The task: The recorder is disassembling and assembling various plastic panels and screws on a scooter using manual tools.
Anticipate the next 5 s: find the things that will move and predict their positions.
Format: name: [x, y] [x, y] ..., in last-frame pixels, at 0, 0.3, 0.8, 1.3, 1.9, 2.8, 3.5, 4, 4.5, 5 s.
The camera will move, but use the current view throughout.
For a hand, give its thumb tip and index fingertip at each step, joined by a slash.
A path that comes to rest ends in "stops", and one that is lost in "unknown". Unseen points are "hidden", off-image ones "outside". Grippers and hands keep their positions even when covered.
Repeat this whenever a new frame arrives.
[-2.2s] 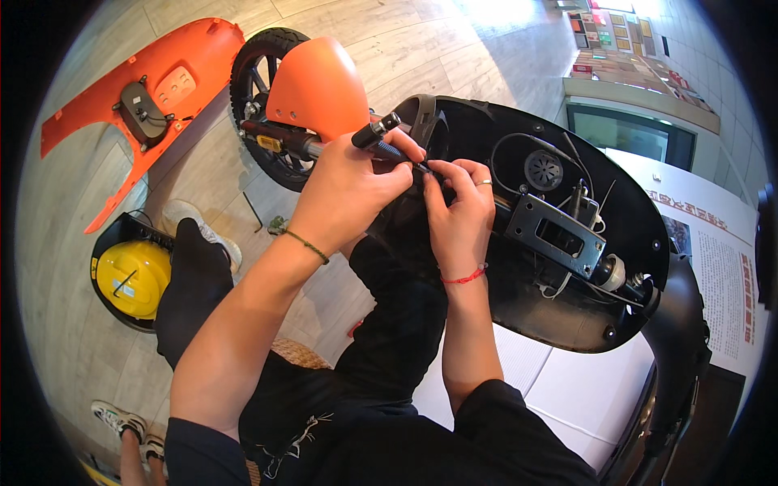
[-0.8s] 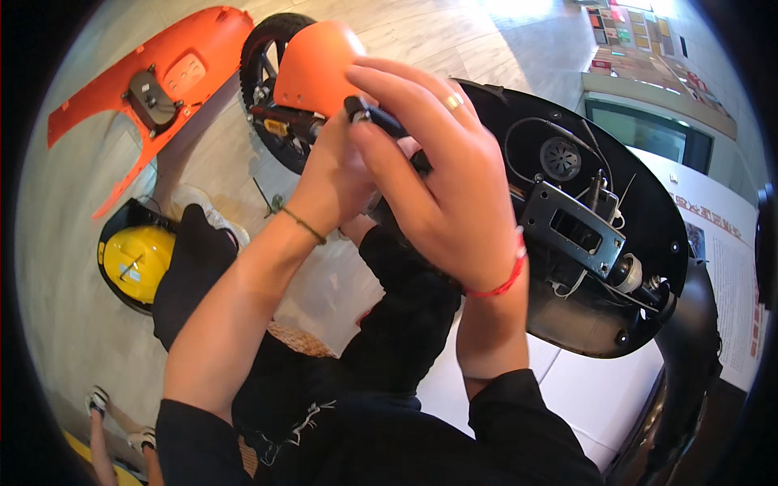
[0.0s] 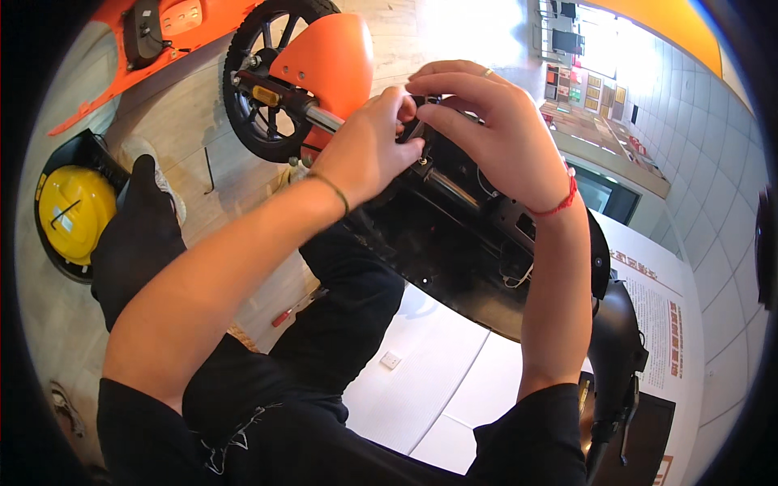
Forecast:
black ratchet screwdriver: [416, 124] [424, 126] [408, 135] [414, 129] [424, 141] [443, 127] [459, 122] [469, 128] [454, 122] [438, 121]
left hand: [416, 138]/[406, 122] [392, 222]/[388, 214] [420, 221]/[413, 187] [401, 183]/[386, 148] [406, 177]/[392, 140] [411, 178]/[408, 151] [417, 163]/[411, 148] [418, 163]/[408, 149] [416, 169]/[405, 154] [409, 176]/[402, 166]
right hand: [433, 113]/[426, 92] [445, 123]/[439, 100] [413, 133]/[409, 113] [410, 139]/[421, 126] [414, 117]/[411, 97] [441, 140]/[459, 135] [459, 139]/[466, 127] [470, 145]/[466, 126] [450, 136]/[462, 125] [434, 140]/[457, 128]

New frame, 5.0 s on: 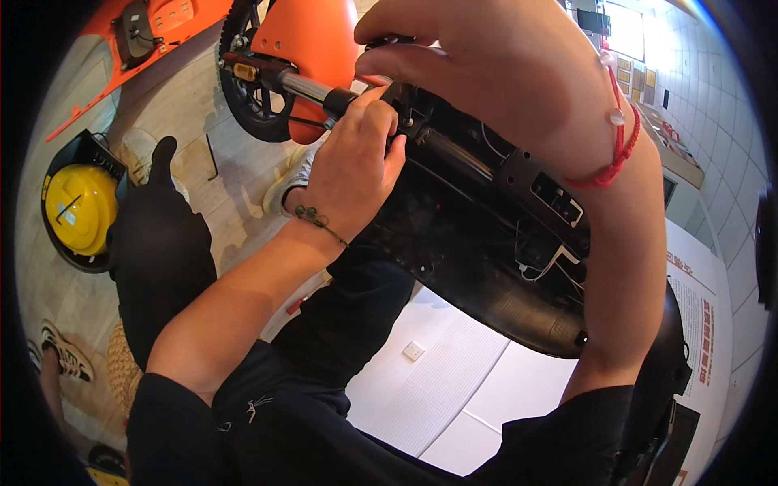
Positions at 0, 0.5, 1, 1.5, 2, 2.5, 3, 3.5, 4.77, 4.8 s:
black ratchet screwdriver: [389, 44] [342, 86] [365, 54] hidden hidden hidden [364, 63] [378, 57] hidden hidden
left hand: [398, 140]/[385, 126] [393, 145]/[392, 132] [398, 141]/[400, 124] [396, 143]/[395, 132] [401, 145]/[399, 127] [401, 140]/[398, 124] [402, 149]/[399, 132] [400, 146]/[399, 132] [412, 118]/[394, 97] [411, 118]/[395, 97]
right hand: [386, 68]/[422, 53] [382, 103]/[371, 93] [359, 80]/[382, 65] [360, 69]/[377, 49] [369, 65]/[382, 59] [385, 76]/[421, 57] [372, 71]/[366, 66] [354, 81]/[369, 66] [375, 56]/[393, 51] [376, 60]/[389, 53]

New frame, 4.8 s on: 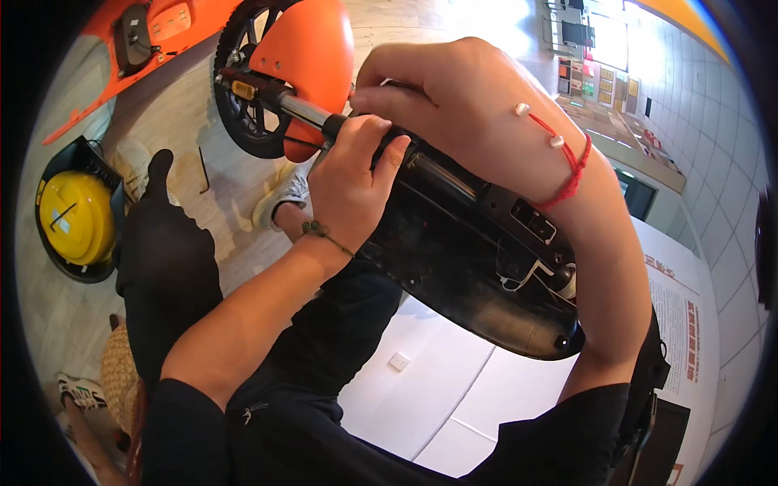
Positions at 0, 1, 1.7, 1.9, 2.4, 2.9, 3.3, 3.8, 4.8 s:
black ratchet screwdriver: hidden [410, 116] hidden hidden hidden [381, 98] hidden hidden hidden
left hand: [404, 144]/[390, 125] [409, 136]/[393, 124] [387, 131]/[377, 123] [391, 136]/[382, 125] [405, 146]/[400, 126] [408, 130]/[391, 121] [394, 125]/[384, 112] [384, 132]/[382, 114] [385, 126]/[381, 114]
right hand: [380, 97]/[390, 89] [433, 84]/[433, 87] [403, 110]/[413, 103] [423, 117]/[426, 104] [371, 102]/[411, 103] [397, 108]/[411, 93] [389, 91]/[430, 87] [395, 110]/[407, 101] [360, 70]/[406, 69]

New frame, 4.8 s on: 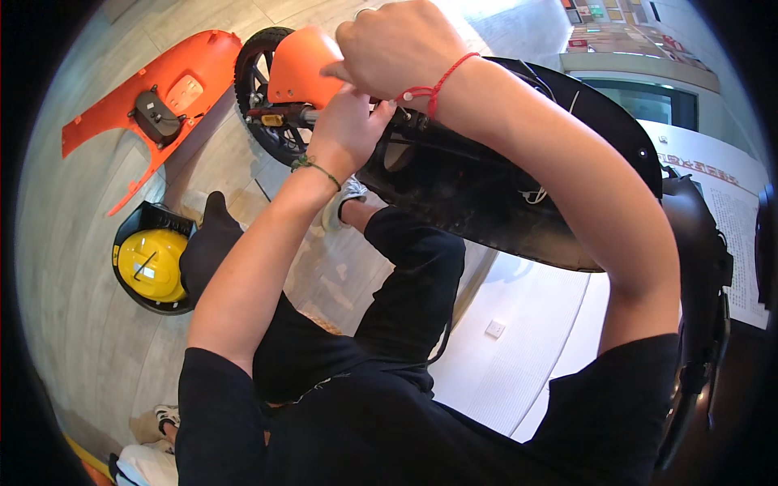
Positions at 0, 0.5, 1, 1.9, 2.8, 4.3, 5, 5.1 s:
right hand: [337, 73]/[371, 57] [357, 94]/[358, 76] [354, 90]/[364, 60] [365, 96]/[360, 75] [347, 73]/[360, 71] [350, 70]/[350, 60] [349, 78]/[378, 56] [346, 80]/[385, 71]

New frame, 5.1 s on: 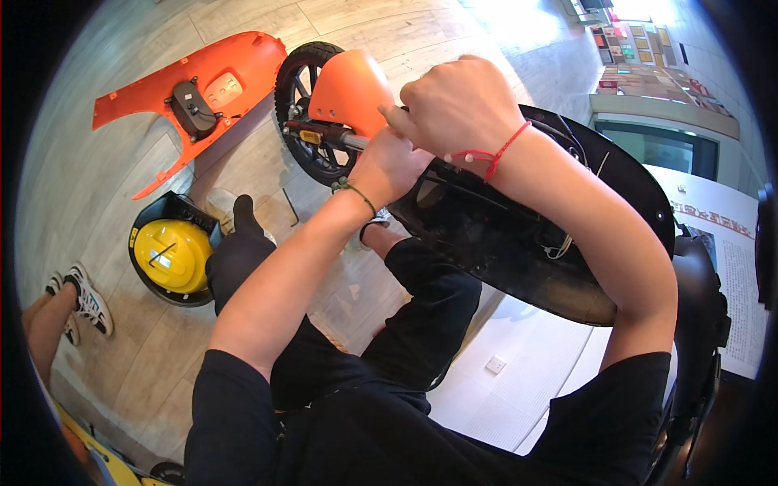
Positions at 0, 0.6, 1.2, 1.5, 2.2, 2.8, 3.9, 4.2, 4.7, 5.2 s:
black ratchet screwdriver: hidden [413, 128] [418, 110] [426, 111] [446, 116] hidden hidden [453, 115] [442, 113] hidden
left hand: [438, 144]/[427, 138] [441, 148]/[430, 148] [450, 145]/[447, 139] [467, 141]/[458, 129] [457, 140]/[447, 128] [462, 144]/[447, 128] [457, 135]/[450, 125] [456, 135]/[449, 129] [461, 143]/[452, 132] [441, 138]/[429, 140]
right hand: [395, 118]/[431, 113] [426, 132]/[413, 117] [419, 123]/[410, 107] [427, 119]/[465, 103] [436, 133]/[431, 114] [422, 94]/[448, 94] [434, 98]/[444, 106] [443, 121]/[442, 114] [423, 92]/[443, 98] [410, 108]/[449, 105]

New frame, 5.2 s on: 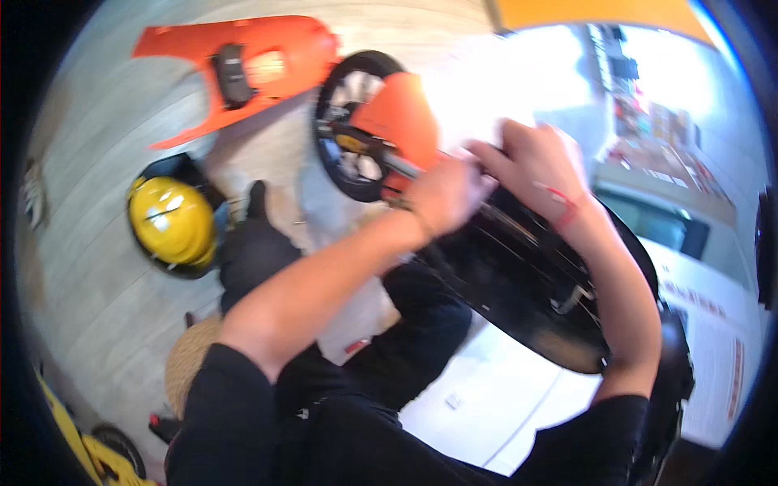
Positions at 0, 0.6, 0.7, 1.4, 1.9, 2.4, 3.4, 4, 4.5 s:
black ratchet screwdriver: hidden hidden hidden hidden [491, 210] [407, 390] [454, 432] [436, 401] [381, 426]
left hand: [493, 182]/[478, 180] [489, 183]/[480, 177] [487, 184]/[478, 177] [454, 175]/[454, 157] [413, 166]/[408, 155] [405, 201]/[398, 190] [310, 308]/[306, 297] [310, 309]/[310, 295] [338, 202]/[344, 193]
right hand: [483, 149]/[512, 156] [499, 159]/[500, 158] [496, 164]/[494, 157] [496, 158]/[502, 157] [539, 224]/[516, 199] [425, 408]/[408, 383] [463, 429]/[456, 423] [428, 407]/[424, 401] [378, 428]/[378, 424]

